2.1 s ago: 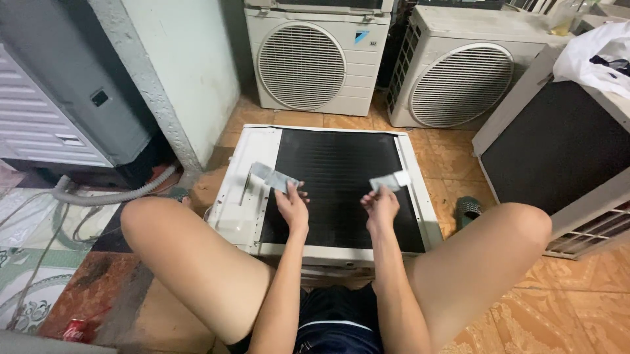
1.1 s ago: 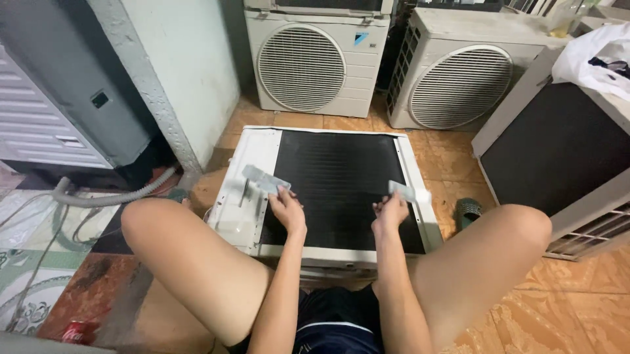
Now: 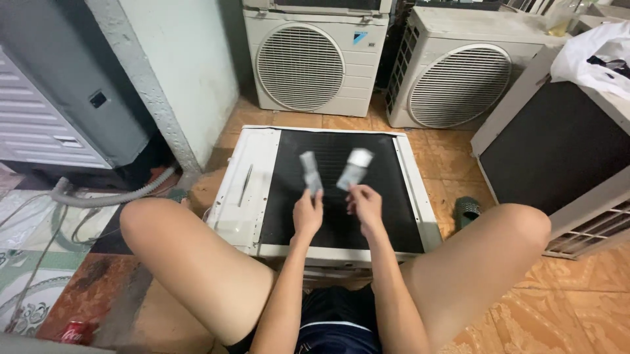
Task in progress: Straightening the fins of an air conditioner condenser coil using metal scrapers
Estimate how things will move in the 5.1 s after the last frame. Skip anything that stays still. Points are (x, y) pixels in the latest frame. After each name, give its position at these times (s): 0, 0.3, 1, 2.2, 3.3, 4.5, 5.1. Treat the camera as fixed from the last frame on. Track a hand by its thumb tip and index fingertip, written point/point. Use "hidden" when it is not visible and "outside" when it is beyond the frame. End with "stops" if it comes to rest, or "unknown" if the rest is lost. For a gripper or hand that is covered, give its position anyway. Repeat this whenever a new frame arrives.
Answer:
dull grey metal scraper: (311, 173) (306, 174) (323, 162) (314, 205) (340, 221) stops
metal scraper with shiny tip: (354, 169) (359, 169) (377, 165) (357, 196) (335, 208) stops
left hand: (319, 190)/(317, 201) (318, 190)/(317, 201) (317, 184)/(320, 185) (329, 198)/(324, 192) (330, 222)/(327, 195) stops
right hand: (352, 187)/(350, 192) (360, 183)/(355, 190) (357, 180)/(360, 183) (346, 192)/(353, 197) (340, 209)/(343, 191) stops

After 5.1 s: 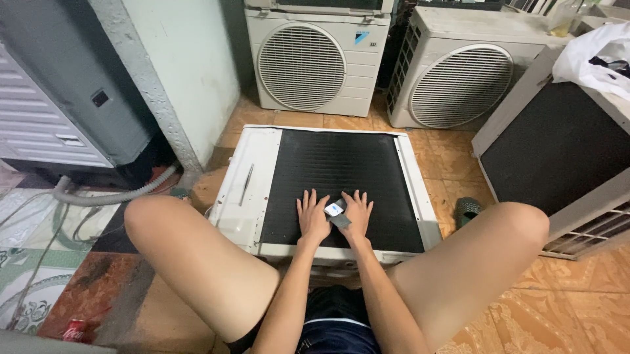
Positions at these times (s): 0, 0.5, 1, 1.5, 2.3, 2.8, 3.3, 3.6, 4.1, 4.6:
right hand: (339, 208)/(344, 191) (342, 208)/(348, 190) (343, 207)/(347, 191) (343, 207)/(344, 192) (333, 204)/(342, 188) (331, 208)/(337, 193) (330, 206)/(336, 193) (328, 206)/(333, 195) stops

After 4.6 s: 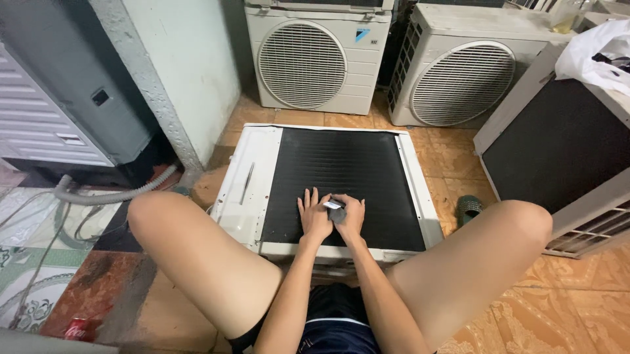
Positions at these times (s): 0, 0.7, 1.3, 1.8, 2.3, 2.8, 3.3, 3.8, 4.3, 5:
dull grey metal scraper: (337, 215) (338, 216) (337, 215) (330, 201) (314, 202) (315, 199) (315, 199) (312, 198) (315, 196) (317, 197)
metal scraper with shiny tip: (334, 205) (333, 204) (331, 202) (362, 185) (361, 191) stops
left hand: (327, 218)/(329, 195) (329, 219)/(330, 195) (331, 220)/(329, 195) (336, 195)/(337, 188) (333, 194)/(334, 194) (336, 198)/(335, 194) (330, 196)/(326, 193) (323, 191)/(323, 190) (331, 194)/(321, 185) (327, 200)/(314, 184)
right hand: (329, 209)/(331, 196) (331, 208)/(332, 196) (331, 208)/(333, 196) (345, 186)/(345, 194) (338, 193)/(350, 187) (348, 192)/(355, 188) stops

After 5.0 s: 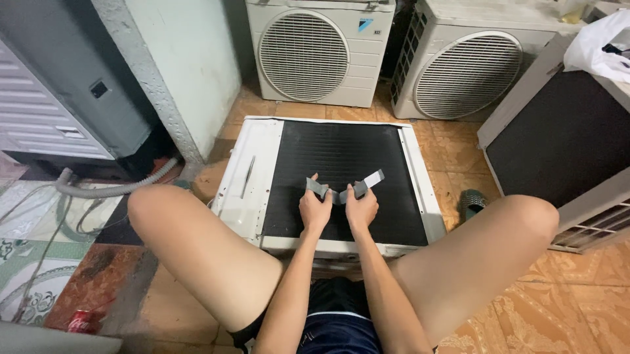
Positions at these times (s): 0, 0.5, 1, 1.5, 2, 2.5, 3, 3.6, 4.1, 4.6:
dull grey metal scraper: (319, 189) (320, 187) (320, 186) (321, 186) (317, 183) (335, 179) stops
metal scraper with shiny tip: (362, 186) (360, 182) (359, 181) (357, 180) (362, 183) (381, 187) stops
left hand: (329, 192)/(316, 176) (334, 192)/(322, 182) (336, 192)/(325, 184) (336, 194)/(325, 184) (331, 187)/(325, 180) (314, 179)/(298, 165) (198, 230)/(185, 212) (149, 274)/(132, 254) (116, 278)/(98, 258) (161, 250)/(143, 235)
right hand: (351, 187)/(357, 185) (341, 189)/(350, 191) (338, 190)/(348, 194) (340, 190)/(346, 196) (336, 183)/(349, 184) (361, 177)/(366, 185) stops

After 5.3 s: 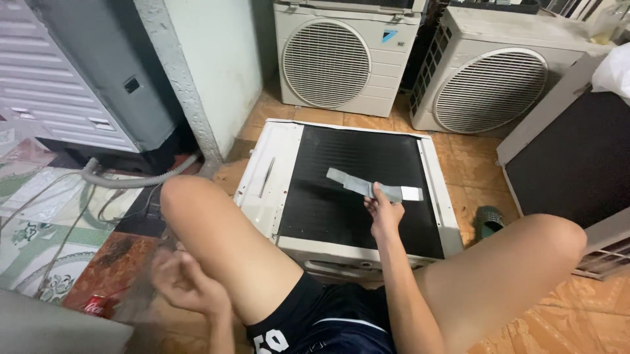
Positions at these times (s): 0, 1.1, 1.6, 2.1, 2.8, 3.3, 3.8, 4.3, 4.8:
dull grey metal scraper: (349, 182) (336, 189) (339, 189) (344, 189) stops
metal scraper with shiny tip: (400, 193) (390, 189) (384, 191) (382, 192) (379, 191) (382, 191) (372, 187) (371, 186) (378, 188)
left hand: (184, 257)/(180, 260) (351, 192)/(344, 202) (353, 198)/(345, 193) stops
right hand: (378, 186)/(378, 189) (371, 190)/(377, 199) (365, 198)/(371, 204) (363, 200)/(370, 205) (363, 200)/(368, 202) stops

